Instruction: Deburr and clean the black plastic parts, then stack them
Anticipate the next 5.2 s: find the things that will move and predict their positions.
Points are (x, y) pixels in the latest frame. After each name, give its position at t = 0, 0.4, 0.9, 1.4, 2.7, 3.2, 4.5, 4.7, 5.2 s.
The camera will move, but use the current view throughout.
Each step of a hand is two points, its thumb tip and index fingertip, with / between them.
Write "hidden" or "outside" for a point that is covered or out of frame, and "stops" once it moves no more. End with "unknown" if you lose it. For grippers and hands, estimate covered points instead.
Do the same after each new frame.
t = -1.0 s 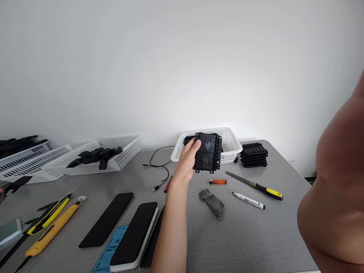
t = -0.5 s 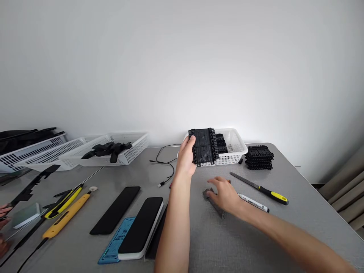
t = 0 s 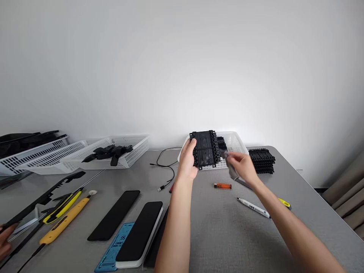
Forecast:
black ribbed plastic part: (204, 149) (212, 152) (211, 151) (212, 154) (202, 148) (219, 154) (220, 155) (211, 150) (209, 150)
grey abrasive cloth: (232, 167) (227, 159) (224, 153) (234, 161) (239, 188) (225, 165) (228, 165) (225, 183) (228, 189)
left hand: (197, 137)/(198, 136) (205, 137)/(213, 134) (201, 136)/(210, 132) (201, 137)/(213, 135) (190, 134)/(202, 130) (216, 141)/(222, 133) (214, 140)/(222, 134) (201, 137)/(210, 131) (198, 136)/(208, 131)
right hand: (226, 160)/(222, 159) (227, 149)/(223, 143) (226, 155)/(219, 142) (238, 150)/(230, 138) (230, 166)/(217, 163) (226, 157)/(221, 145) (229, 156)/(223, 145) (223, 165)/(216, 157) (226, 166)/(218, 169)

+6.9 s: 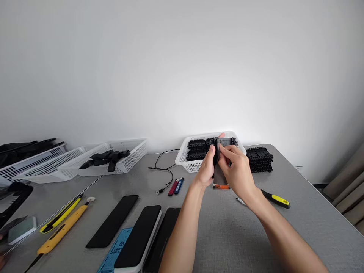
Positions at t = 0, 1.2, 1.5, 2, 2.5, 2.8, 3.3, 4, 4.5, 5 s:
black ribbed plastic part: (218, 155) (209, 150) (212, 152) (211, 152) (216, 159) (206, 149) (215, 160) (208, 156) (207, 160) (206, 164)
grey abrasive cloth: (220, 167) (218, 195) (222, 195) (232, 186) (218, 163) (209, 198) (218, 169) (219, 177) (231, 157) (223, 148)
left hand: (213, 143)/(223, 135) (195, 139)/(208, 132) (198, 139)/(210, 133) (198, 139)/(209, 131) (216, 142)/(225, 135) (198, 139)/(203, 129) (215, 143)/(222, 135) (206, 141)/(207, 139) (207, 144)/(203, 146) (206, 147)/(202, 146)
right hand: (220, 155)/(213, 146) (216, 173)/(205, 174) (220, 171)/(210, 173) (229, 162)/(220, 168) (223, 157)/(213, 142) (210, 180)/(198, 170) (221, 160)/(210, 146) (222, 159)/(212, 147) (236, 148)/(226, 139) (229, 154)/(215, 146)

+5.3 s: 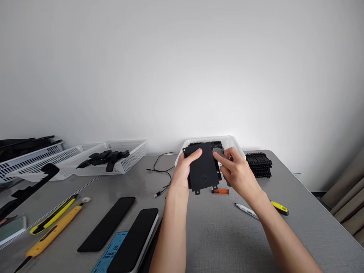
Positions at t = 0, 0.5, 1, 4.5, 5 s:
black ribbed plastic part: (202, 167) (192, 162) (204, 169) hidden (219, 180)
grey abrasive cloth: (220, 155) (232, 187) (223, 157) (208, 172) (217, 155)
left hand: (203, 149)/(199, 149) (193, 148)/(191, 148) (207, 152)/(201, 152) unknown
right hand: (225, 162)/(213, 155) (226, 173)/(215, 176) (226, 161)/(215, 154) (219, 178)/(205, 177) (224, 162)/(212, 154)

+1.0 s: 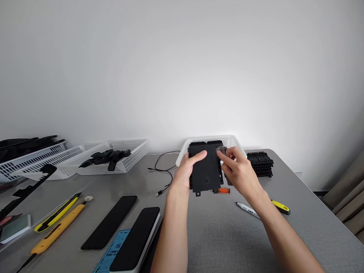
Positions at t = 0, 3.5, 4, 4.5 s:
black ribbed plastic part: (205, 168) hidden (221, 180) hidden
grey abrasive cloth: (224, 156) (209, 171) (218, 154) (233, 204)
right hand: (228, 160)/(216, 153) (220, 177)/(206, 176) (225, 162)/(213, 154) (223, 185)/(209, 189)

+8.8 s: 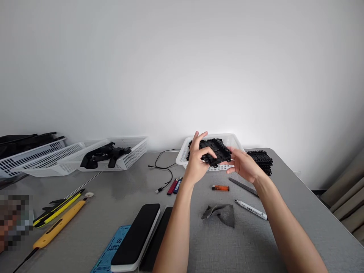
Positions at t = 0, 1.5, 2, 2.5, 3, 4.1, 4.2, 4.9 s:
black ribbed plastic part: (216, 152) (218, 144) (218, 144) (221, 145) (224, 146) (223, 148) stops
white marker pen: (251, 209) (246, 207) (268, 177) (247, 152) (244, 153) (249, 162) (248, 163) (247, 165)
left hand: (212, 156)/(215, 160) (212, 152)/(209, 143) (213, 152)/(208, 143) (218, 154)/(215, 146) (219, 155)/(215, 145) (219, 156)/(216, 148) stops
right hand: (229, 147)/(221, 148) (251, 213)/(248, 207) (265, 170)/(256, 171) (235, 152)/(233, 158) (232, 156)/(232, 163) (236, 159)/(236, 159) (235, 159)/(234, 160) (235, 161)/(233, 162)

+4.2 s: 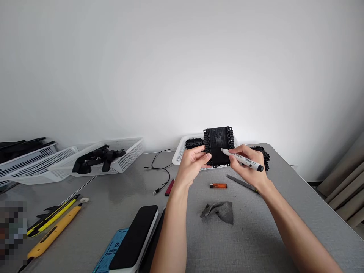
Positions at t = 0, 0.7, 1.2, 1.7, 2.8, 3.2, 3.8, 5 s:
black ribbed plastic part: (220, 146) (220, 147) (221, 148) (227, 151) (222, 150) (216, 147) (231, 177) (194, 154)
white marker pen: (243, 160) (243, 162) (247, 161) (246, 152) (267, 150) (250, 193) (258, 201) hidden
left hand: (215, 154)/(212, 146) (216, 155)/(212, 147) (217, 155)/(213, 147) (220, 159)/(215, 148) (215, 156)/(211, 147) (210, 153)/(207, 145) (224, 177)/(227, 168) unknown
right hand: (231, 157)/(230, 157) (231, 158)/(229, 159) (234, 156)/(233, 155) (237, 151)/(234, 144) (251, 150)/(250, 140) (252, 201)/(243, 196) (259, 182)/(252, 173) (198, 151)/(201, 151)

